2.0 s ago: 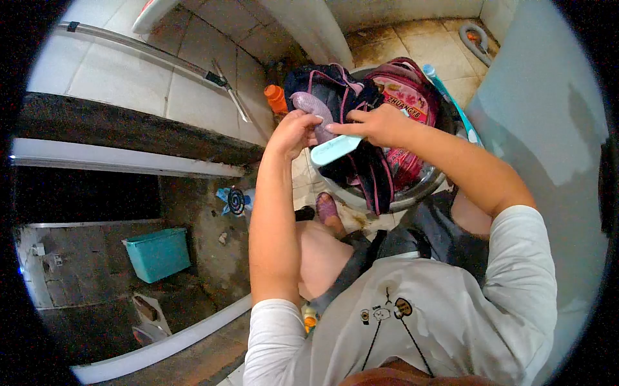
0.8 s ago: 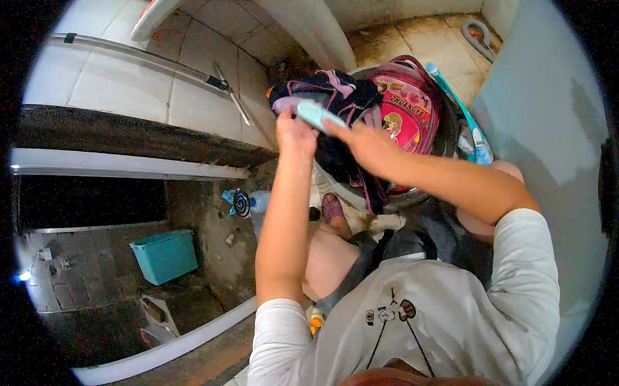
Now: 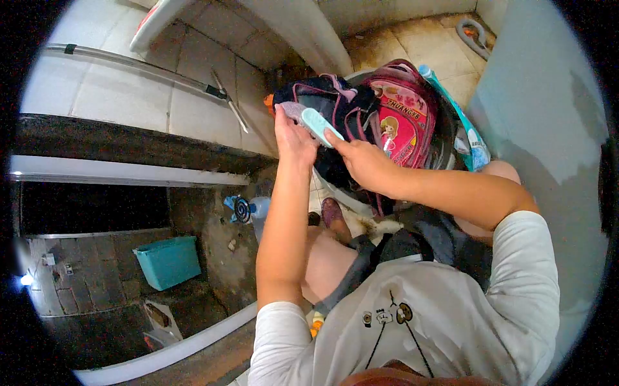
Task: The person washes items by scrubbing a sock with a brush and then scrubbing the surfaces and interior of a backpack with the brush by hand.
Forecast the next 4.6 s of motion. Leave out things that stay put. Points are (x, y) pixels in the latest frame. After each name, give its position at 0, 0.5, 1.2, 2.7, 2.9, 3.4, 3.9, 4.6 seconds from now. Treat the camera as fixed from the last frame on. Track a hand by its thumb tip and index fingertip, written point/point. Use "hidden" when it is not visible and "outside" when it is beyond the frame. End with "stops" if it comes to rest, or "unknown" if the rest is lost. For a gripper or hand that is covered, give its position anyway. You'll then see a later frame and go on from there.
light blue scrub brush: (331, 136) (331, 133) (334, 118) (349, 111) (347, 113) (337, 150) (342, 116) (344, 146)
navy backpack with pink trim: (337, 127) (339, 128) (343, 132) (350, 140) (347, 143) (344, 128) (349, 138) (343, 127)
left hand: (276, 101)/(300, 94) (278, 98)/(303, 97) (287, 97)/(312, 95) (337, 114)/(347, 115) (321, 107)/(330, 110) (285, 102)/(308, 97) (299, 100)/(321, 96) (274, 108)/(299, 99)
right hand: (346, 152)/(328, 129) (353, 149)/(333, 127) (353, 134)/(335, 111) (358, 120)/(350, 91) (357, 127)/(351, 98) (352, 163)/(335, 136) (356, 139)/(341, 108) (362, 165)/(343, 136)

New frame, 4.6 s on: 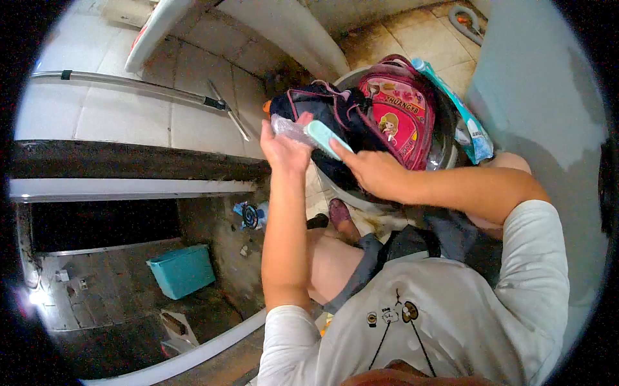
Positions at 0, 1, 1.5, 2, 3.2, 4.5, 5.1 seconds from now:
light blue scrub brush: (338, 148) (337, 141) (332, 131) (334, 120) (327, 112) (336, 132) (338, 133)
navy backpack with pink trim: (337, 128) (339, 126) (349, 129) (348, 139) (364, 136) (369, 126) (373, 125)
left hand: (266, 115)/(291, 104) (255, 115)/(282, 104) (263, 110)/(289, 96) (269, 106)/(302, 92) (276, 103)/(319, 88) (273, 109)/(315, 92) (285, 107)/(326, 94)
right hand: (357, 164)/(336, 138) (361, 161)/(331, 135) (359, 152)/(327, 125) (359, 140)/(330, 112) (349, 133)/(326, 107) (354, 153)/(334, 125) (357, 147)/(340, 119)

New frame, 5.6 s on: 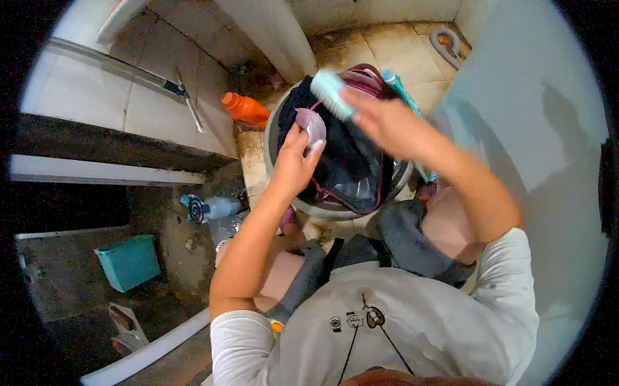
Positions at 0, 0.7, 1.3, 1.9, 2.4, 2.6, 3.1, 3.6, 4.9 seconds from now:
light blue scrub brush: (343, 105) (315, 138) (333, 103) (332, 105) (320, 112) (311, 115) (310, 116) (315, 112) (317, 134)
navy backpack with pink trim: (339, 150) (326, 159) (309, 157) (319, 162) (310, 167) (303, 166) stops
left hand: (321, 143)/(317, 124) (308, 149)/(309, 140) (321, 153)/(321, 145) (331, 133)/(337, 125) (299, 137)/(326, 130) (295, 129)/(323, 122) (290, 132)/(303, 118) (296, 127)/(310, 122) (262, 140)/(309, 119)
right hand: (357, 113)/(342, 88) (333, 155)/(311, 131) (320, 125)/(324, 76) (320, 124)/(314, 85) (316, 138)/(309, 89) (308, 141)/(301, 91) (305, 137)/(300, 112) (309, 129)/(308, 121) (308, 121)/(329, 118)

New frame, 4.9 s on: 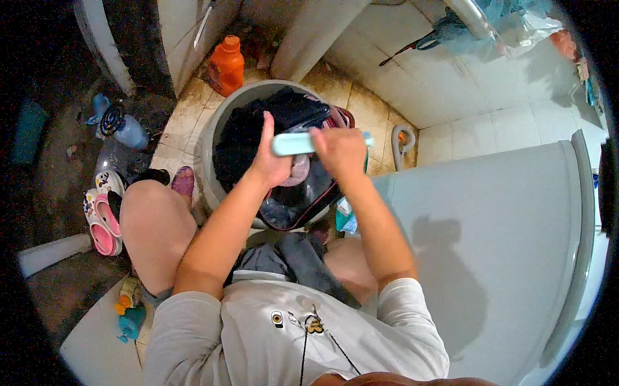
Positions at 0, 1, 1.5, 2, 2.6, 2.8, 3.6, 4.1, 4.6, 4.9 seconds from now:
light blue scrub brush: (311, 143) (336, 133) (325, 136) (304, 148) (321, 148) (302, 161) (356, 127) (330, 112) (325, 122) (339, 118)
navy backpack with pink trim: (278, 158) (281, 157) (288, 159) (293, 161) (322, 174) (322, 174) (321, 174) (297, 166) (315, 170) (318, 171)
left hand: (267, 109)/(318, 127) (267, 112)/(315, 135) (271, 114)/(317, 136) (264, 113)/(308, 134) (278, 114)/(320, 135) (276, 110)/(320, 130) (313, 131)/(305, 138) (274, 116)/(265, 105) (305, 137)/(305, 119) (298, 128)/(314, 105)
right hand: (317, 128)/(330, 139) (341, 122)/(346, 135) (327, 127)/(338, 137) (312, 134)/(320, 142) (331, 138)/(339, 151) (312, 149)/(323, 157) (371, 125)/(361, 136) (339, 112)/(320, 126) (315, 117)/(314, 122) (325, 121)/(328, 118)

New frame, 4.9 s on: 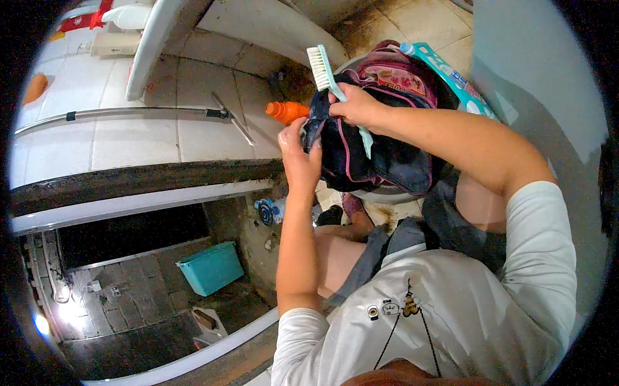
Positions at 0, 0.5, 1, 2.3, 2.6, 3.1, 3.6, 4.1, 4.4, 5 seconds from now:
light blue scrub brush: (336, 92) (329, 93) (331, 98) (326, 122) (327, 114) (339, 121) (334, 126) (338, 121) stops
navy backpack with pink trim: (369, 141) (372, 142) (364, 147) (348, 139) (354, 138) (358, 136) (354, 147) (352, 152) (347, 160) (351, 159)
left hand: (316, 139)/(302, 118) (311, 126)/(321, 125) (297, 119)/(310, 123) (284, 128)/(294, 121) (286, 123)/(295, 122) (282, 129)/(303, 114) (277, 132)/(333, 121) (264, 137)/(325, 124) (277, 139)/(341, 145) (266, 140)/(327, 129)
right hand: (328, 109)/(331, 101) (325, 106)/(328, 98) (322, 118)/(324, 106) (325, 140)/(316, 125) (319, 128)/(320, 123) (328, 134)/(330, 134) (318, 107)/(333, 104) (324, 104)/(341, 99) (322, 105)/(335, 103) (319, 96)/(338, 96)

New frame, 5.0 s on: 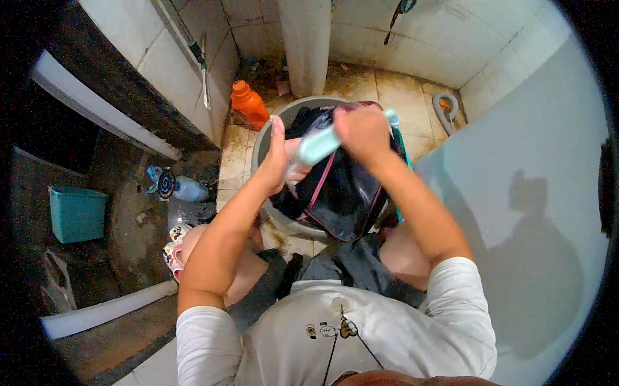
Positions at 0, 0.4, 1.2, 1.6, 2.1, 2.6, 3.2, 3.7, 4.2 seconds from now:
light blue scrub brush: (335, 137) (345, 129) (341, 134) (327, 151) (323, 151) (335, 136) (321, 147) (335, 135) (346, 130)
navy backpack with pink trim: (331, 178) (325, 177) (323, 176) (325, 180) (321, 177) (321, 176) (326, 176) (343, 175) (356, 180)
left hand: (266, 111)/(321, 140) (280, 110)/(333, 144) (280, 111)/(328, 148) (283, 115)/(331, 141) (283, 112)/(333, 144) (275, 112)/(327, 141) (278, 111)/(322, 142) (286, 115)/(335, 147) (281, 116)/(330, 152)
right hand: (340, 111)/(351, 122) (346, 109)/(359, 121) (349, 108)/(360, 120) (325, 126)/(342, 136) (330, 117)/(344, 127) (334, 115)/(348, 128) (319, 122)/(332, 135) (339, 116)/(351, 126) (350, 117)/(360, 127)

